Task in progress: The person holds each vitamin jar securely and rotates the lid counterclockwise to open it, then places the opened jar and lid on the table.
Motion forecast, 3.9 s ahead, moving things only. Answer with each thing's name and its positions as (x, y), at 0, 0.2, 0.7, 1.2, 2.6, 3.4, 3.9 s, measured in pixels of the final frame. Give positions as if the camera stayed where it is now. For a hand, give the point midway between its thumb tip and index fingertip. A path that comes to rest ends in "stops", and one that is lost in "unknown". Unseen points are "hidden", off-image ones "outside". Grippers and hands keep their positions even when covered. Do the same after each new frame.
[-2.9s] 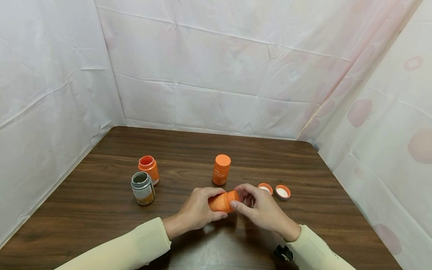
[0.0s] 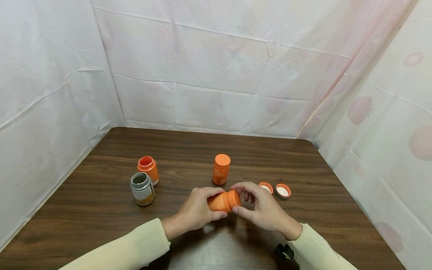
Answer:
orange vitamin jar: (219, 202) (219, 203) (219, 202) (219, 201) (218, 197) (210, 186) (203, 179)
orange jar lid: (234, 199) (234, 200) (235, 200) (238, 199) (247, 195) (252, 196) (256, 196)
left hand: (226, 207) (226, 207) (226, 206) (225, 205) (221, 199) (214, 189) (205, 181)
right hand: (231, 201) (231, 202) (234, 204) (237, 202) (246, 199) (253, 200) (258, 200)

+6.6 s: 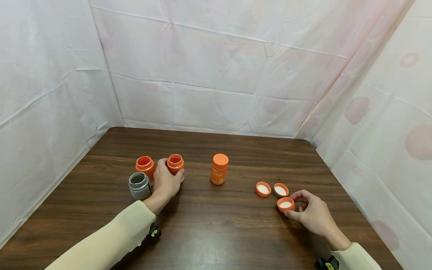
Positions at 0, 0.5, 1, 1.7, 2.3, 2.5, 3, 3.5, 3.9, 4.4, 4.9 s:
left hand: (173, 166) (173, 164) (177, 160) (189, 158) (201, 167) (205, 172) (208, 175) (211, 174) (213, 173) (215, 170) (217, 169)
right hand: (287, 208) (289, 212) (290, 214) (284, 201) (272, 195) (268, 196) (259, 200) (252, 204) (247, 206) (245, 209) (245, 209)

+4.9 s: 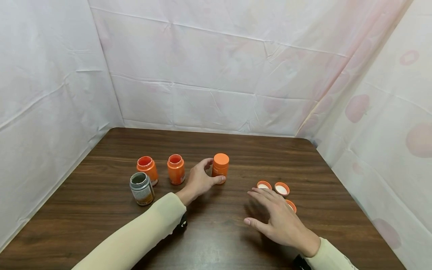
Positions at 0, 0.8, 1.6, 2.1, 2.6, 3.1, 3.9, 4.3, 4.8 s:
orange vitamin jar with white lettering: (219, 172) (219, 172) (218, 176) (218, 181) (216, 186) (213, 190) (213, 196) (214, 200) (215, 203)
orange jar lid: (221, 159) (221, 159) (221, 164) (222, 169) (222, 174) (219, 179) (222, 189) (223, 194) (225, 197)
left hand: (218, 169) (220, 169) (219, 173) (220, 180) (219, 184) (215, 189) (215, 199) (216, 203) (218, 208)
right hand: (246, 208) (245, 208) (243, 208) (243, 206) (241, 206) (240, 203) (236, 201) (233, 201) (229, 201)

